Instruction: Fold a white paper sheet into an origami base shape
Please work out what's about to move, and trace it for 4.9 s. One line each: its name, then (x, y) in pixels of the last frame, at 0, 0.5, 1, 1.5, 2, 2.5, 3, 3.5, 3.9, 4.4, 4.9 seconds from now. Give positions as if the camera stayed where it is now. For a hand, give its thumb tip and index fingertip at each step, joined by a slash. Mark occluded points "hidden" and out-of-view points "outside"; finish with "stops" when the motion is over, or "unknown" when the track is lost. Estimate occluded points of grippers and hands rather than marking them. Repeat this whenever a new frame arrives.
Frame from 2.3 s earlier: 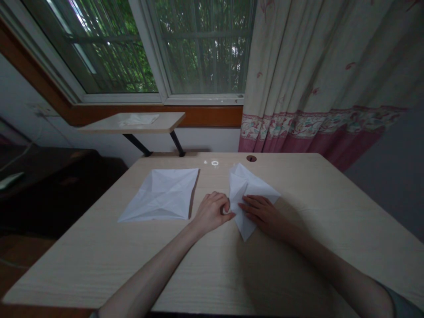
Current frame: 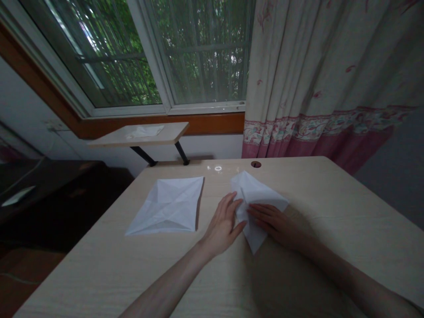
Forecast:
white folded origami paper: (254, 206) (253, 205) (249, 203) (249, 203) (247, 200) (247, 200) (246, 199) stops
left hand: (243, 222)/(243, 201) (238, 218)/(244, 207) (239, 219)/(242, 220) (249, 235)/(255, 228) (254, 238)/(250, 214) (252, 234)/(243, 208) (248, 228)/(243, 219) (243, 220)/(240, 219) (240, 215)/(238, 215) (242, 218)/(243, 213) (239, 216)/(242, 209)
right hand: (258, 222)/(247, 211) (258, 220)/(248, 211) (259, 220)/(248, 211) (262, 214)/(253, 206) (263, 214)/(254, 207) (260, 217)/(252, 211) (265, 232)/(253, 213) (270, 214)/(264, 214) (271, 203)/(275, 209) (271, 200)/(273, 191) (269, 210)/(259, 206)

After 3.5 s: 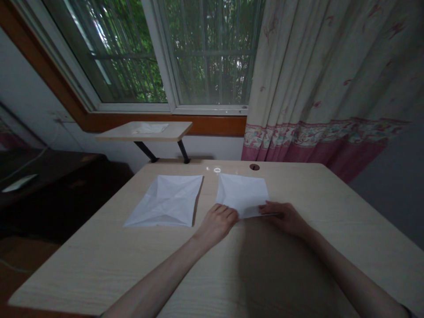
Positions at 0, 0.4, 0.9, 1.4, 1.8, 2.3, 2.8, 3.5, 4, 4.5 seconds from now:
left hand: (239, 220)/(236, 219) (236, 215)/(234, 214) (238, 217)/(239, 213) (235, 215)/(238, 209) (234, 215)/(238, 207) (236, 221)/(241, 211) (241, 230)/(246, 225) (245, 230)/(247, 221) (245, 233)/(248, 219) (244, 231)/(246, 216)
right hand: (265, 216)/(260, 215) (267, 204)/(270, 211) (267, 202)/(269, 194) (264, 211)/(255, 208) (262, 214)/(250, 211) (263, 212)/(252, 210) (264, 211)/(252, 207) (261, 214)/(250, 212) (262, 213)/(251, 207) (264, 213)/(253, 209)

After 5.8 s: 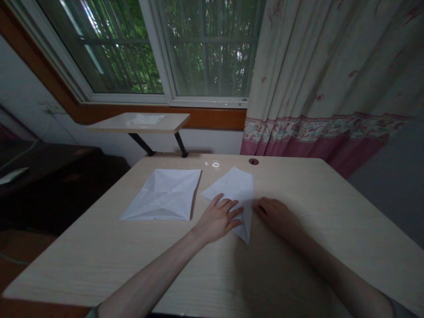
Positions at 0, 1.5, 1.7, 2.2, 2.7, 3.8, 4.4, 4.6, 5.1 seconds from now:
left hand: (241, 223)/(244, 211) (237, 219)/(244, 210) (237, 219)/(244, 210) (237, 219)/(244, 210) (237, 219)/(244, 210) (236, 217)/(242, 209) (239, 219)/(242, 214) (239, 220)/(242, 215) (244, 233)/(248, 222)
right hand: (257, 206)/(257, 210) (252, 221)/(253, 227) (251, 226)/(255, 232) (251, 237)/(255, 245) (251, 242)/(257, 246) (256, 207)/(252, 210) (256, 207)/(252, 211) (255, 208)/(251, 210) (259, 210)/(249, 199)

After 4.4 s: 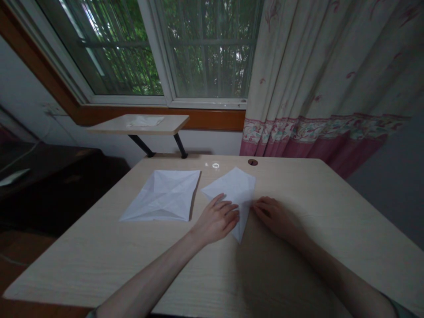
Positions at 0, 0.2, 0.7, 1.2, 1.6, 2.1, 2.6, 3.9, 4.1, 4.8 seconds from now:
left hand: (238, 219)/(241, 214) (238, 220)/(241, 215) (243, 234)/(247, 223) (243, 248)/(248, 225) (239, 229)/(243, 219) (235, 212)/(236, 207) (227, 200)/(223, 194) (239, 228)/(250, 222) (239, 227)/(248, 220) (242, 226)/(244, 215)
right hand: (255, 207)/(251, 211) (255, 208)/(251, 211) (258, 211)/(248, 200) (261, 204)/(251, 196) (260, 203)/(251, 198) (254, 208)/(252, 207) (254, 209)/(252, 213) (255, 207)/(250, 206) stops

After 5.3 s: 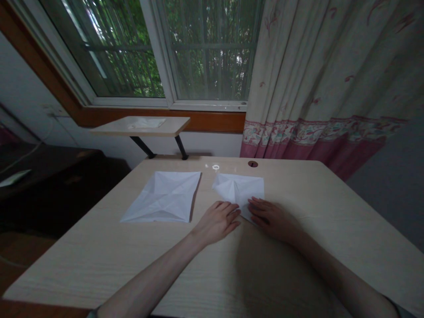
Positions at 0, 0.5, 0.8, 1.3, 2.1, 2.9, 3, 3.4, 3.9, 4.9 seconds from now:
white folded origami paper: (242, 194) (250, 199) (254, 201) (256, 204) (253, 203) (250, 203) stops
left hand: (240, 224)/(241, 213) (239, 223)/(241, 212) (240, 228)/(244, 217) (243, 236)/(247, 222) (239, 229)/(243, 223) (234, 220)/(235, 222) (232, 215)/(232, 218) (230, 209)/(225, 210) (229, 209)/(225, 210) (232, 219)/(227, 214)
right hand: (253, 218)/(246, 210) (253, 217)/(248, 216) (255, 216)/(254, 221) (254, 215)/(255, 221) (246, 206)/(250, 211) (246, 208)/(247, 211) (246, 207)/(246, 210) (246, 208)/(245, 198) (245, 209)/(244, 203) (244, 208)/(246, 209)

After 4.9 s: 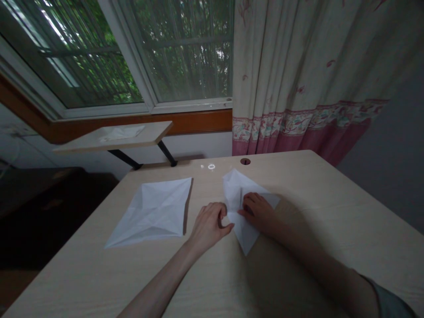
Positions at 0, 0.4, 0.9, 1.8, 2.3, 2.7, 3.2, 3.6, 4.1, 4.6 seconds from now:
left hand: (230, 223)/(223, 219) (234, 231)/(225, 228) (237, 239)/(225, 237) (244, 256)/(228, 245) (245, 259)/(229, 245) (244, 243)/(231, 243) (233, 219)/(235, 219) (231, 219)/(235, 217) (233, 224)/(239, 216) (238, 230)/(238, 224)
right hand: (241, 209)/(243, 210) (241, 210)/(243, 210) (242, 210)/(244, 210) (241, 210)/(244, 210) (241, 210)/(243, 209) (242, 209)/(244, 210) (242, 208)/(243, 209) (243, 206)/(242, 208) (247, 205)/(243, 205) (251, 202)/(245, 200)

